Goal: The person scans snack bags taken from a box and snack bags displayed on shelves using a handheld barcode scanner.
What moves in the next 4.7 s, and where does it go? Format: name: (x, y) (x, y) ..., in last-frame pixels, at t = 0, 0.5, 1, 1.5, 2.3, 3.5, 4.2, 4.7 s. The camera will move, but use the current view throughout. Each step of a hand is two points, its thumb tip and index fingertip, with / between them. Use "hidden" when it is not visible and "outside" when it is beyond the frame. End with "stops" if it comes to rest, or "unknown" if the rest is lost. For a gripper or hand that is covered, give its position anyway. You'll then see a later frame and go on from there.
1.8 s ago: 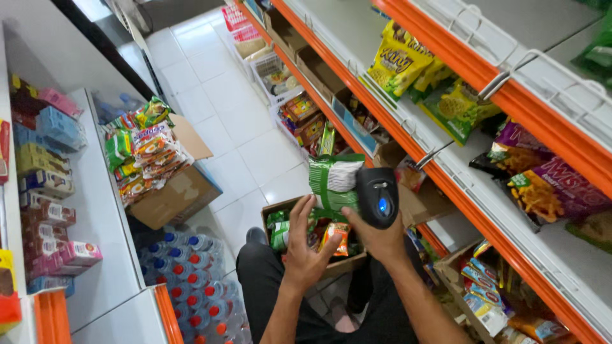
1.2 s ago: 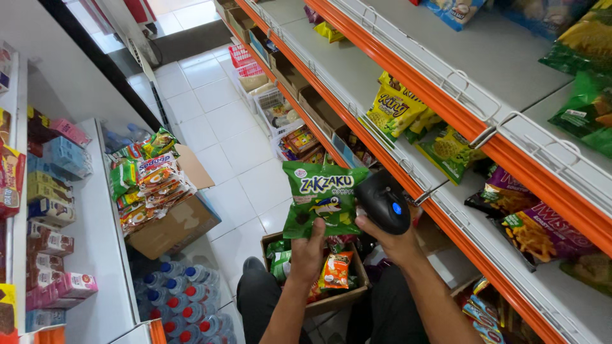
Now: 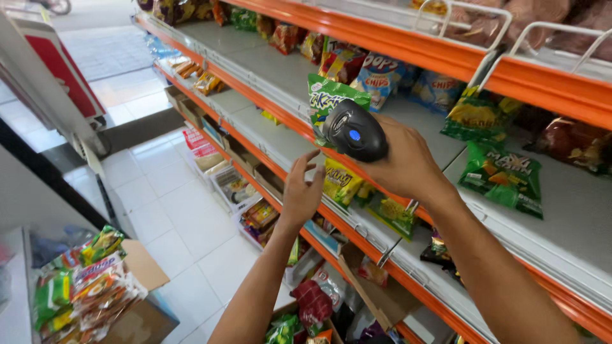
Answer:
black handheld barcode scanner: (355, 132) (393, 116) (369, 155) (321, 342) outside (355, 340) outside outside
green ZakZaku snack bag: (332, 105) (371, 115) (379, 123) stops
left hand: (319, 166)/(316, 153) (346, 151)/(344, 129) (337, 192)/(330, 163) outside outside outside outside outside
right hand: (353, 157)/(352, 121) (381, 137)/(386, 123) (370, 173)/(379, 135) outside outside outside outside outside

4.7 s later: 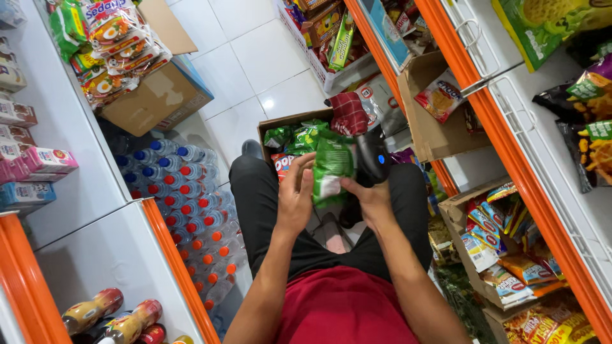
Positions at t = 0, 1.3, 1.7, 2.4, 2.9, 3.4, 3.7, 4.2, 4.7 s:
black handheld barcode scanner: (373, 159) (381, 183) (350, 197) (478, 146) outside hidden hidden outside outside
green ZakZaku snack bag: (332, 169) (329, 139) (328, 132) (412, 134) outside hidden hidden outside outside
left hand: (314, 169)/(317, 150) (335, 170)/(314, 134) (339, 165)/(316, 129) (377, 161)/(375, 137) (571, 128)/(577, 11) outside outside outside outside
right hand: (343, 184)/(354, 156) (362, 199)/(367, 194) (336, 215)/(342, 194) (427, 161)/(455, 128) (607, 166)/outside outside outside outside outside

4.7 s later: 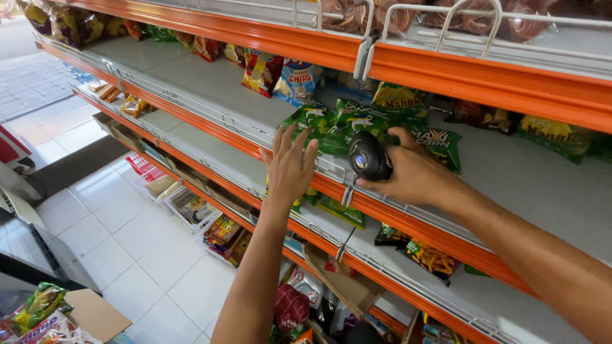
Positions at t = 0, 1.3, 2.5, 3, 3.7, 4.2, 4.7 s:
black handheld barcode scanner: (369, 157) outside outside outside outside outside outside
left hand: (316, 143)/(309, 129) outside outside outside outside outside outside
right hand: (357, 188)/(368, 160) outside outside outside outside outside outside

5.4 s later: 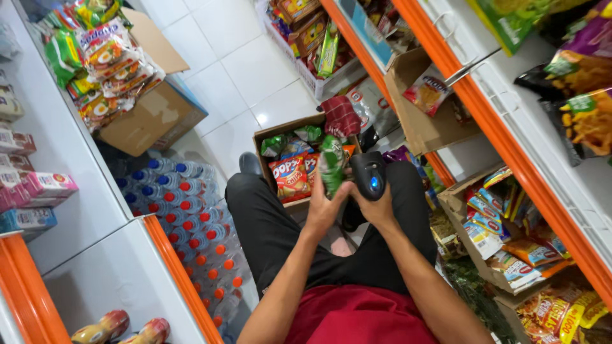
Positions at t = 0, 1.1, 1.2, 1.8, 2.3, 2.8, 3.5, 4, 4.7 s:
black handheld barcode scanner: (368, 175) outside outside outside (363, 146) (326, 189) (328, 189) (348, 173) (351, 181)
green ZakZaku snack bag: (332, 166) outside outside outside hidden hidden hidden hidden hidden
green ZakZaku snack bag: (274, 145) (274, 145) (274, 145) (274, 145) (274, 145) (274, 145) (270, 151) (308, 169) (306, 174)
left hand: (348, 185)/(329, 158) outside outside outside (323, 140)/(320, 127) (308, 199)/(300, 189) (288, 168)/(284, 161) (295, 183)/(293, 182) (311, 187)/(310, 182)
right hand: (346, 185)/(350, 171) outside outside outside (344, 159)/(349, 152) (318, 201)/(319, 196) (320, 200)/(323, 197) (333, 185)/(335, 175) (335, 195)/(339, 182)

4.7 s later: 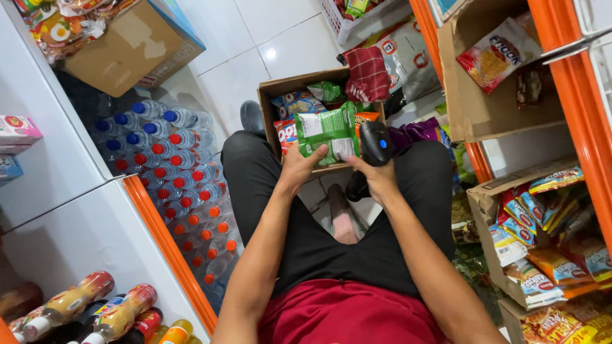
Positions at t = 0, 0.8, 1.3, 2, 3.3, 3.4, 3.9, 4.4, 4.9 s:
black handheld barcode scanner: (375, 143) (384, 138) (371, 140) (343, 169) (332, 163) (332, 164) (336, 171) (366, 144) (369, 146)
green ZakZaku snack bag: (327, 135) (341, 158) (331, 140) (319, 126) (330, 122) (328, 120) (317, 119) (329, 125) (329, 131)
left hand: (327, 147)/(326, 138) (330, 155)/(330, 156) (315, 139)/(321, 144) (309, 134)/(310, 137) (318, 139)/(319, 138) (318, 140)/(318, 138) (308, 133)/(309, 132) (323, 141)/(302, 127) (339, 160)/(325, 122)
right hand: (353, 159)/(360, 143) (365, 156)/(369, 143) (349, 157)/(357, 145) (336, 186)/(339, 166) (325, 178)/(329, 158) (325, 178)/(329, 159) (330, 188)/(334, 168) (339, 155)/(346, 152) (344, 154)/(351, 150)

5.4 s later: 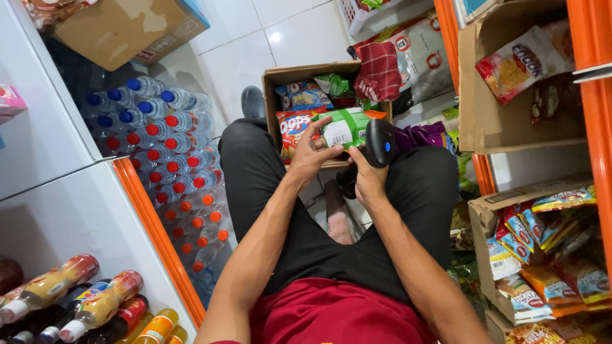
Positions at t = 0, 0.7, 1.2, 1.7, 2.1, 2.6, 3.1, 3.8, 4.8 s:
black handheld barcode scanner: (380, 143) (357, 158) (356, 158) (438, 148) (453, 164) outside hidden hidden (366, 148)
green ZakZaku snack bag: (343, 129) (333, 114) (337, 116) (377, 152) (393, 141) (532, 70) hidden hidden hidden
left hand: (341, 150)/(331, 118) (332, 140)/(319, 110) (332, 142)/(321, 111) (358, 196)/(359, 154) (397, 181)/(383, 133) (492, 97)/(494, 52) unknown
right hand: (351, 150)/(361, 144) (344, 173)/(347, 174) (344, 175)/(348, 174) (397, 163)/(413, 150) (422, 170)/(423, 158) (549, 175)/(575, 143) unknown

